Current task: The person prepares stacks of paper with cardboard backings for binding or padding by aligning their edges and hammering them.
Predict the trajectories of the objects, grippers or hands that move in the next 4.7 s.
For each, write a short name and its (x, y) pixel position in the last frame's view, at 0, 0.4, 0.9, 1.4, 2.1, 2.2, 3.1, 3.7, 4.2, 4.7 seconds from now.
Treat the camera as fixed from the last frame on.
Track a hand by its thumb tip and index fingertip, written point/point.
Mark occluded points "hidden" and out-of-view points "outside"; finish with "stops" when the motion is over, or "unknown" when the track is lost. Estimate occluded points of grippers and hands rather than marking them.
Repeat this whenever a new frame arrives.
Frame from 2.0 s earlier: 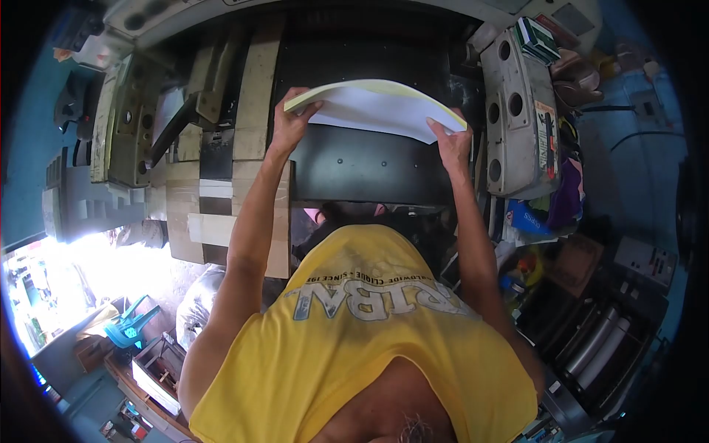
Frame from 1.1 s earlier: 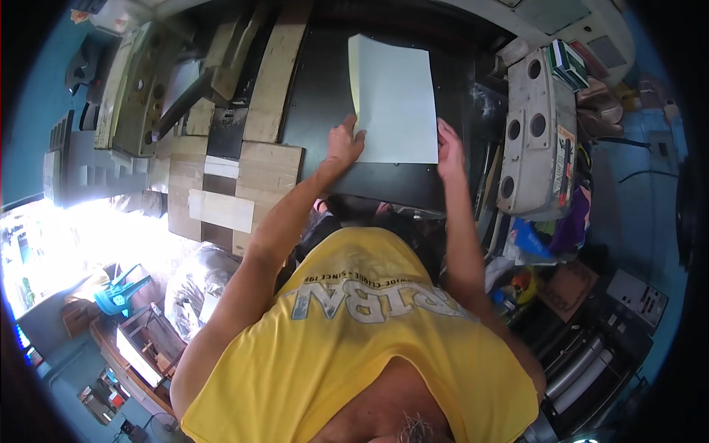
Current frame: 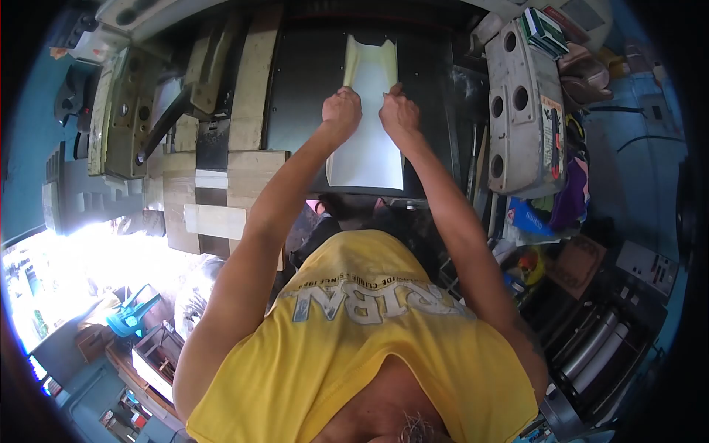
stack of white and yellow paper: (369, 115) (383, 82) (384, 79) (389, 85) (390, 81) (386, 70) (372, 107) (367, 72) (370, 92) (366, 97)
left hand: (349, 101)/(341, 95) (326, 90)/(329, 94) (324, 85)/(322, 63) (346, 82)/(344, 68) (358, 86)/(354, 80) (353, 78)/(350, 74) (323, 105)/(312, 101) (299, 77)/(300, 70) (312, 89)/(308, 81) (318, 80)/(308, 74)
right hand: (388, 99)/(396, 93) (435, 97)/(432, 86) (433, 97)/(446, 79) (426, 99)/(432, 85) (406, 108)/(423, 91) (415, 102)/(439, 85) (419, 104)/(425, 93) (441, 93)/(444, 81) (432, 104)/(439, 92) (421, 91)/(423, 87)

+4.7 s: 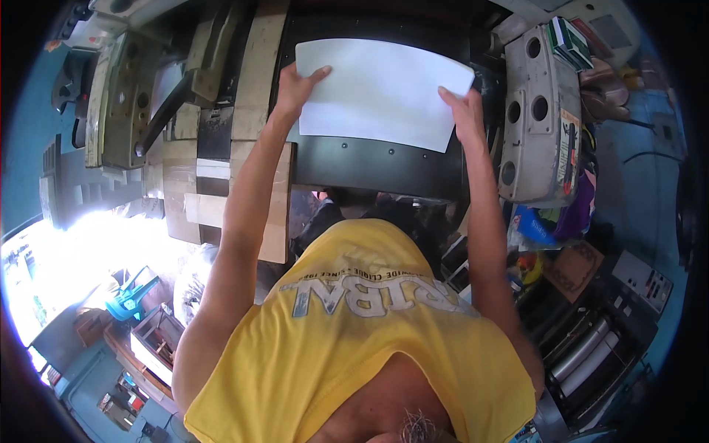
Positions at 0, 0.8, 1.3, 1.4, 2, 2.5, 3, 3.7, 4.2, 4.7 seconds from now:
stack of white and yellow paper: (380, 92) (376, 94) (377, 93) (379, 93) (381, 95) (384, 85) (376, 71) (370, 80) (360, 63) (389, 35)
left hand: (330, 71)/(318, 64) (340, 97)/(337, 79) (333, 93)/(338, 77) (334, 92)/(339, 76) (337, 95)/(338, 79) (317, 64)/(311, 48) (322, 72)/(313, 60) (326, 81)/(320, 74) (314, 82)/(309, 68) (350, 28)/(344, 17)
right hand: (438, 89)/(440, 85) (323, 90)/(344, 66) (399, 96)/(426, 75) (419, 96)/(446, 79) (429, 87)/(458, 88) (443, 85)/(448, 71) (437, 92)/(445, 84) (372, 80)/(389, 20) (392, 57)/(392, 41) (426, 48)/(431, 38)

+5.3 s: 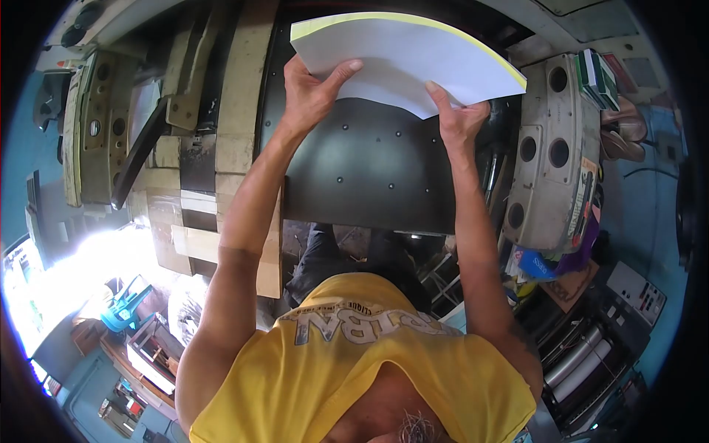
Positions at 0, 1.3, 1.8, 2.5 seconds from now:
stack of white and yellow paper: (397, 63) (390, 62) (239, 221) (220, 207)
left hand: (359, 64)/(352, 50) (305, 108)/(300, 105) (192, 245)/(186, 236) (176, 186)/(178, 178)
right hand: (433, 84)/(440, 71) (473, 96)/(482, 82) (312, 210)/(318, 209) (262, 238)/(266, 242)

